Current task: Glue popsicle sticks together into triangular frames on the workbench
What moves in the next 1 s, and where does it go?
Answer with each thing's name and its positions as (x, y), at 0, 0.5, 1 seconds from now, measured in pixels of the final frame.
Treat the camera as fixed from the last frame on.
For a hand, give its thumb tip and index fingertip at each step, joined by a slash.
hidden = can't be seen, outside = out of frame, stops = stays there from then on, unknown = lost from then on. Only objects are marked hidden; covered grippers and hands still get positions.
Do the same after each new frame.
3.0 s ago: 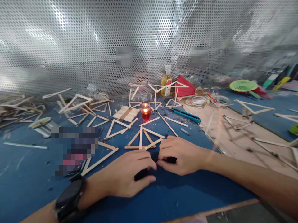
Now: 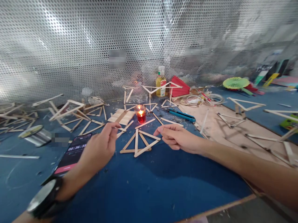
left hand: (116, 131)/(119, 128) (87, 121)/(96, 112) (147, 148)/(150, 145)
right hand: (157, 128)/(155, 137) (156, 136)/(155, 143) (154, 151)/(153, 153)

